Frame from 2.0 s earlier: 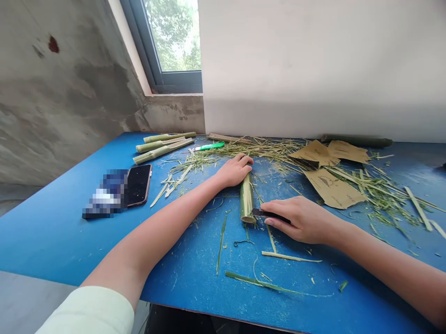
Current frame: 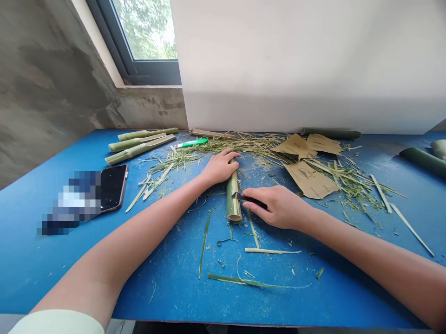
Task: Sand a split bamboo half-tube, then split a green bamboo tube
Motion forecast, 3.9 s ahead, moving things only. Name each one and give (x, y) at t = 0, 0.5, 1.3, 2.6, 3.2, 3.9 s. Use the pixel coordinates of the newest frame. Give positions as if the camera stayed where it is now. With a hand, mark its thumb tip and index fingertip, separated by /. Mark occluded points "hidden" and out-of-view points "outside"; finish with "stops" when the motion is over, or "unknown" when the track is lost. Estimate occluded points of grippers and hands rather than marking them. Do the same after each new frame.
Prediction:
black utility knife: (250, 199) (258, 207) (246, 197) (250, 197) stops
left hand: (236, 163)/(241, 156) (235, 163)/(239, 157) (232, 162)/(238, 158) (112, 181)/(121, 174) (82, 189)/(105, 187) (58, 184)/(83, 195)
right hand: (246, 203)/(242, 200) (253, 213)/(247, 208) (241, 201)/(238, 198) (248, 200)/(243, 194) stops

